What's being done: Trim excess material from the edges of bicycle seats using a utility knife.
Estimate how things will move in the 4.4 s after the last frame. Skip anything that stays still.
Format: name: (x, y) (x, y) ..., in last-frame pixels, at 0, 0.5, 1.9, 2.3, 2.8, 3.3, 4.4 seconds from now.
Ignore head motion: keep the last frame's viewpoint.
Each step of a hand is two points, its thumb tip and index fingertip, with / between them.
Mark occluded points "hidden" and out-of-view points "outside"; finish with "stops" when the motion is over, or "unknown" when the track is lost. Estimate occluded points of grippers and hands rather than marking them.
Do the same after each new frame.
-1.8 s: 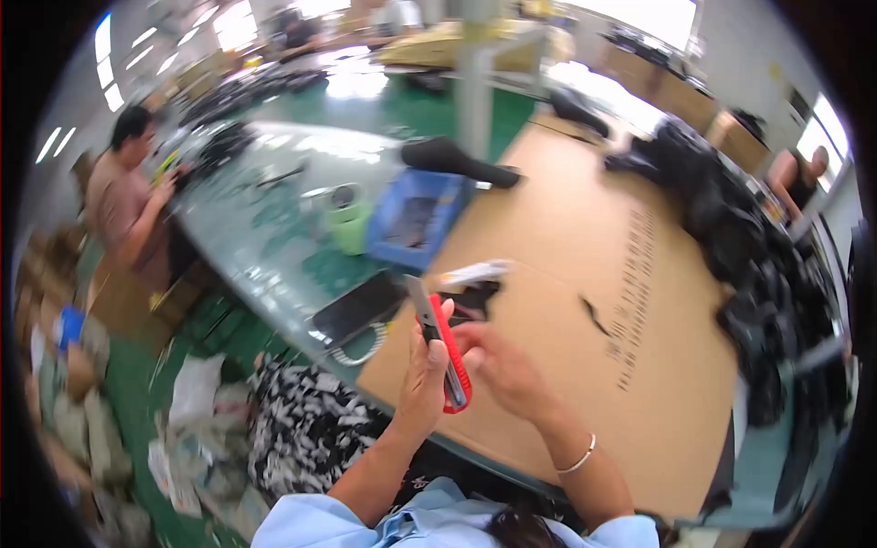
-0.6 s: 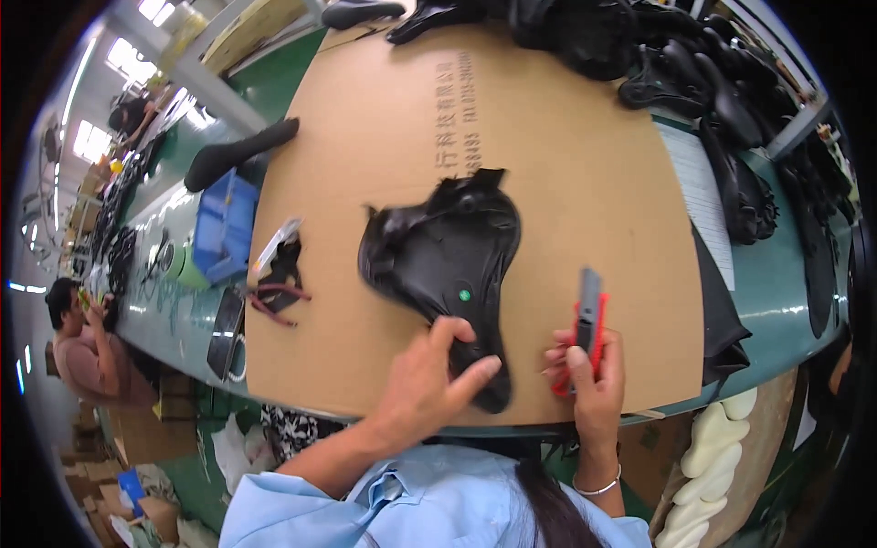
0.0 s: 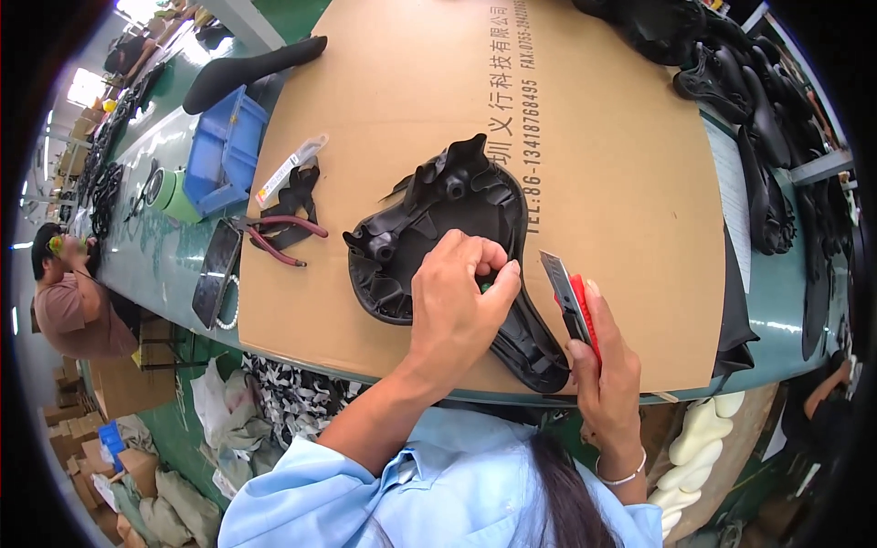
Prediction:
red utility knife: (575, 312) (563, 333) (622, 387) (547, 389) (561, 352) (574, 270) (586, 284)
black bicycle seat: (445, 247) (453, 252) (466, 246) (477, 285) (482, 240) (435, 282) (438, 254)
left hand: (508, 270)/(495, 270) (505, 293)/(490, 296) (498, 317)/(489, 308) (543, 299)/(537, 286) (483, 174)/(476, 161) (485, 293)/(465, 290) (533, 235)/(520, 219)
right hand: (573, 338)/(596, 280) (571, 356)/(576, 304) (639, 414)/(612, 367) (552, 396)/(559, 348) (545, 371)/(549, 336) (560, 297)/(567, 265) (600, 301)/(590, 241)

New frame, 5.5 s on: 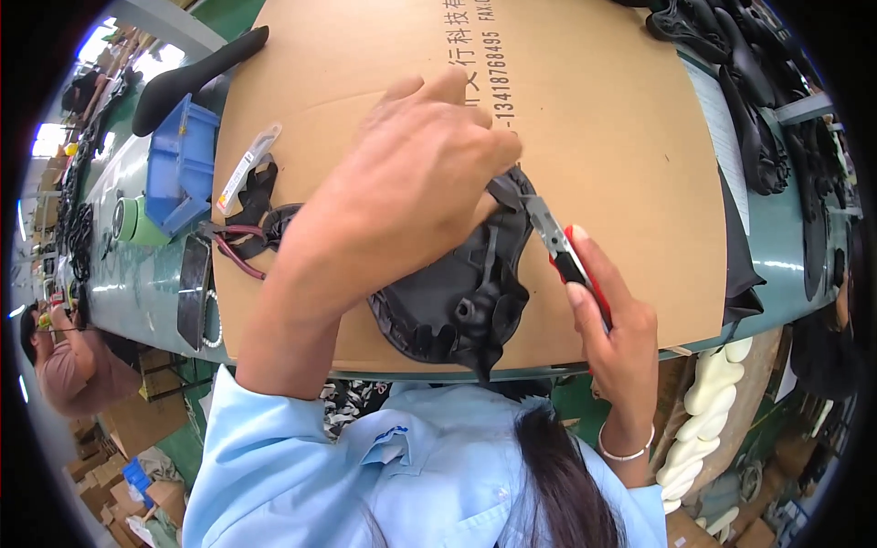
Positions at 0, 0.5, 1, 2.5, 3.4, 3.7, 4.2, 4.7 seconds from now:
red utility knife: (569, 263) (554, 349) (545, 325) (598, 381) (649, 291) (649, 294) (613, 263) (595, 273)
black bicycle seat: (438, 274) (417, 266) (416, 259) (459, 337) hidden hidden hidden hidden
black bicycle seat: hidden hidden hidden hidden outside outside (447, 219) (448, 217)
black trim strip: (504, 189) (426, 161) (491, 231) (293, 113) (334, 58) stops
left hand: (488, 176)/(498, 147) (357, 44)/(392, 74) (487, 229)/(457, 228) (273, 182)/(268, 150) outside outside (548, 339)/(526, 324) (513, 236)/(496, 238)
right hand: (574, 290)/(578, 235) (554, 362)/(553, 306) (547, 350)/(537, 294) (549, 405)/(602, 347) (623, 296)/(637, 277) (620, 302)/(635, 281) (599, 289)/(603, 265) (593, 296)/(609, 239)

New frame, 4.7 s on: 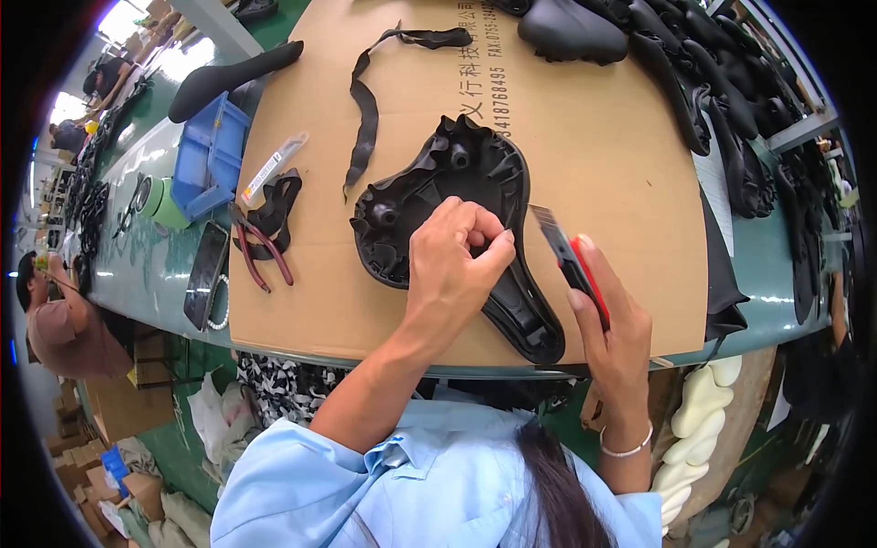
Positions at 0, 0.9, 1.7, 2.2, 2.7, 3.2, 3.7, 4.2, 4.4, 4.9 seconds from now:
red utility knife: (575, 270) (573, 392) (592, 352) (553, 352) (572, 339) (516, 199) (510, 302) (539, 295) (538, 242) (527, 291)
black bicycle seat: (452, 219) (441, 224) (468, 216) (471, 249) (455, 246) (402, 270) (402, 273) (402, 244) (404, 253) (400, 217)
black trim strip: hidden hidden hidden hidden hidden hidden (448, 287) (442, 236) (439, 211) (429, 132)
left hand: (506, 239)/(492, 240) (463, 356)/(458, 343) (481, 262)/(480, 255) (532, 263)/(520, 251) (514, 190)/(506, 178) (465, 267)/(439, 272) (457, 288)/(452, 292) (413, 248)/(427, 249) (466, 214)/(450, 211) (392, 108)/(419, 125)
right hand: (574, 292)/(586, 239) (564, 407)/(596, 370) (611, 378)/(568, 326) (561, 351)/(568, 305) (541, 363)/(541, 325) (501, 232)/(509, 207) (552, 346)/(513, 287) (561, 328)/(543, 274) (568, 268)/(535, 213) (533, 324)/(549, 264)

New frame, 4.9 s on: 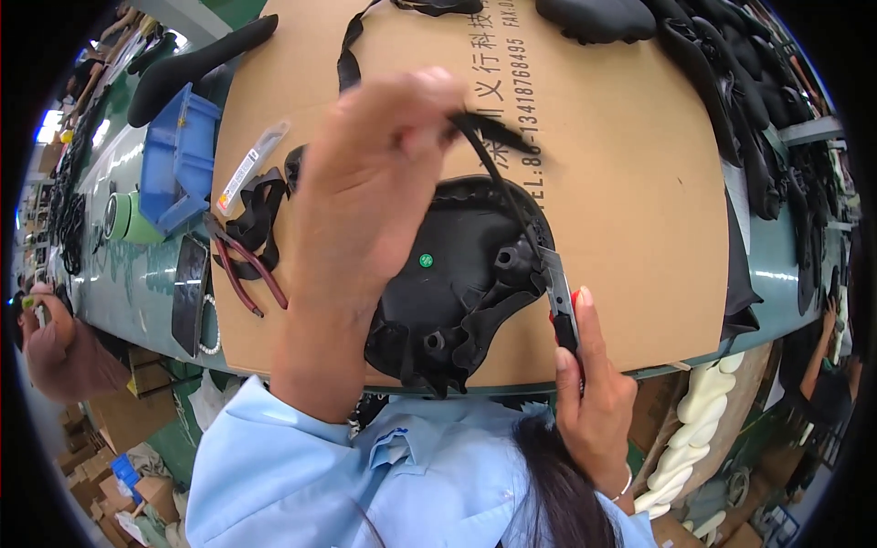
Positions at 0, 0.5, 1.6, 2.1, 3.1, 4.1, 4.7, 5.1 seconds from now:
red utility knife: (563, 315) (550, 287) (552, 308) (559, 358) (650, 212) (637, 284) (577, 228) (621, 274)
black bicycle seat: (438, 267) (424, 263) (410, 234) (430, 373) (482, 310) hidden hidden hidden
black bicycle seat: hidden hidden hidden hidden outside outside (481, 248) (490, 246)
black trim strip: (486, 151) (492, 241) (435, 185) (320, 299) (371, 325) stops
left hand: (425, 107)/(462, 131) (501, 225)/(474, 208) (432, 124)/(416, 129) (360, 80)/(356, 163) (448, 263)/(459, 217) (423, 63)/(435, 41) (546, 231)/(517, 245) (541, 249)/(519, 249)
right hand: (567, 349)/(591, 288) (556, 317)/(560, 251) (569, 340)/(572, 280) (581, 385)/(557, 320) (581, 270)/(640, 194) (605, 291)/(624, 264) (556, 279)/(588, 228) (600, 305)/(637, 244)

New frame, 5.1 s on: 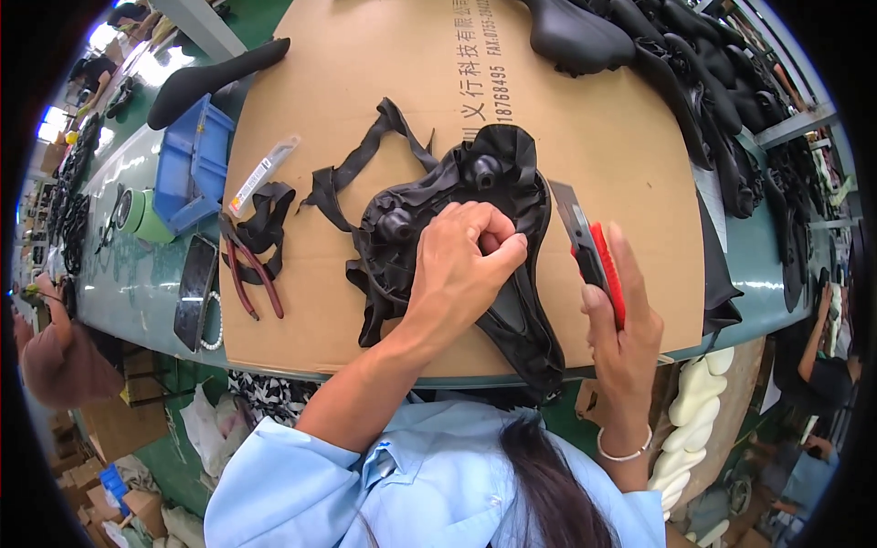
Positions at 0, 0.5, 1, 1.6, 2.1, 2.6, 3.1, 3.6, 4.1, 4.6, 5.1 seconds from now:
red utility knife: (592, 260) (574, 333) (585, 345) (562, 350) (638, 348) (552, 363) (556, 358) (565, 336) (541, 386) (557, 221) (528, 301)
black bicycle seat: (473, 233) (470, 243) (472, 219) (476, 233) (474, 223) (469, 261) (472, 258) (474, 254) (470, 264) (447, 252) (402, 281)
black trim strip: hidden hidden hidden hidden hidden hidden (542, 259) (545, 251) (518, 237) (487, 263) (460, 284)
left hand: (520, 243)/(501, 245) (520, 246)/(513, 249) (550, 293)/(536, 287) (492, 283)/(491, 267) (498, 290)/(492, 280) (540, 270)/(532, 265) (555, 247)/(542, 249) (558, 242)/(548, 243) (539, 170)/(533, 168) (428, 292)/(429, 286) (481, 290)/(473, 296)
right hand: (575, 289)/(604, 232) (590, 358)/(578, 308) (594, 382)/(596, 329) (578, 385)/(580, 346) (650, 366)/(611, 330) (552, 373)/(567, 322) (554, 362)/(569, 310) (561, 339)/(574, 289) (542, 406)/(548, 341) (523, 280)/(548, 222) (569, 346)/(546, 296)

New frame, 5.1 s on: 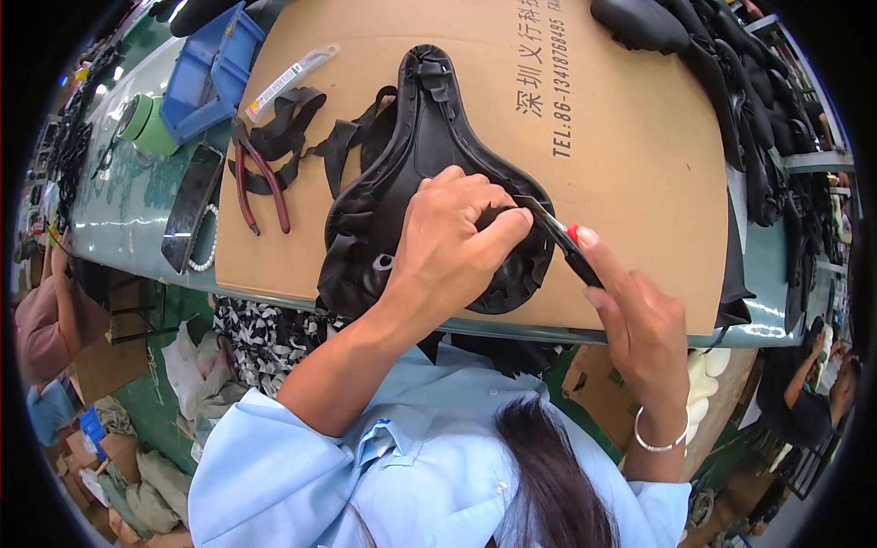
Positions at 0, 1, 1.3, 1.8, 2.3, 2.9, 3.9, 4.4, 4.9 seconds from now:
red utility knife: (569, 247) (579, 247) (571, 244) (564, 287) (637, 233) (621, 292) (616, 344) (726, 242) (663, 268)
black bicycle seat: (432, 205) (483, 162) (467, 195) (457, 168) (500, 287) (482, 292) (482, 292) outside hidden
black trim strip: (500, 215) (546, 30) (547, 90) (521, 115) (483, 188) (536, 100) (466, 120) (388, 21) (614, 87)
left hand: (525, 224)/(512, 231) (567, 10)/(571, 32) (553, 103)/(545, 86) (510, 68)/(488, 81) (489, 148)/(457, 204) outside (418, 107)/(400, 71) outside (640, 55)/(662, 26)
right hand: (603, 303)/(593, 242) (576, 273)/(597, 217) (584, 284)/(595, 224) (563, 319)/(576, 262) (645, 253)/(620, 201) (624, 320)/(612, 260) (573, 359)/(631, 312) (721, 236)/(712, 219) (649, 267)/(645, 259)

